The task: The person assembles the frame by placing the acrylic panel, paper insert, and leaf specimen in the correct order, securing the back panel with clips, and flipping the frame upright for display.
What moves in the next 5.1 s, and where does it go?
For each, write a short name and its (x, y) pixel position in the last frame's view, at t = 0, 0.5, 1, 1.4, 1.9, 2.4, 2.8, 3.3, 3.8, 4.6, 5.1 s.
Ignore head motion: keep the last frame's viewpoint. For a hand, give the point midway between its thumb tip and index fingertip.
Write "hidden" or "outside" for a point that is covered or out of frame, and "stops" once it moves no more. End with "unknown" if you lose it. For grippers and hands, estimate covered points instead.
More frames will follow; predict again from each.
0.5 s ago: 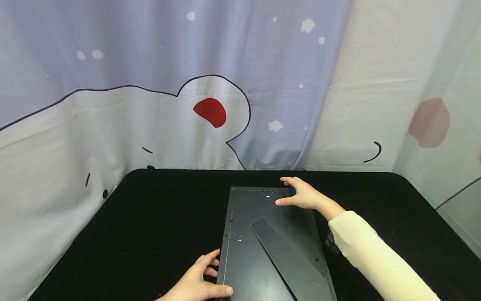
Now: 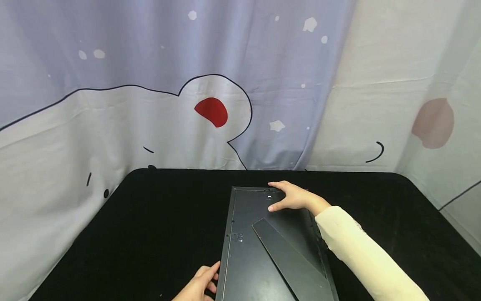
left hand: (218, 281) (219, 270) (218, 268) (219, 268) (218, 267) (219, 267) (222, 280) stops
right hand: (266, 195) (263, 199) (262, 200) (263, 201) (262, 202) (262, 202) (263, 202) (273, 199) (298, 222) (319, 272) (319, 265)

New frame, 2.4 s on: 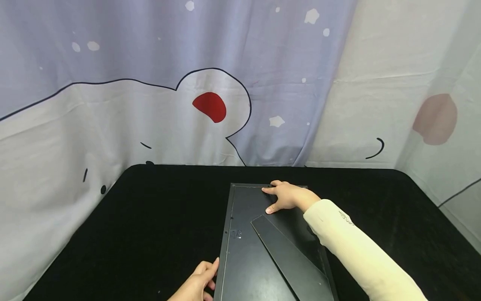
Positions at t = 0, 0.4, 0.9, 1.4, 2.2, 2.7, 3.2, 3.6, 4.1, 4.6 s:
left hand: (217, 264) (220, 278) stops
right hand: (261, 199) (262, 198) (272, 196) (298, 220) (318, 269) (318, 262) (319, 264) (306, 281) (307, 281) (310, 276)

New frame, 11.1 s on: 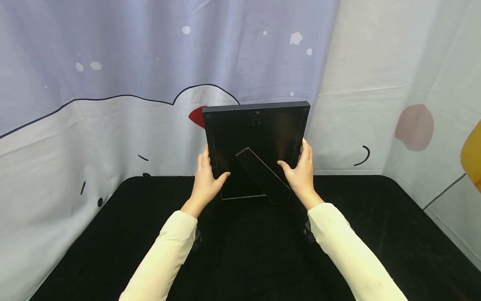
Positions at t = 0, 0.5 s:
left hand: (217, 158) (211, 143)

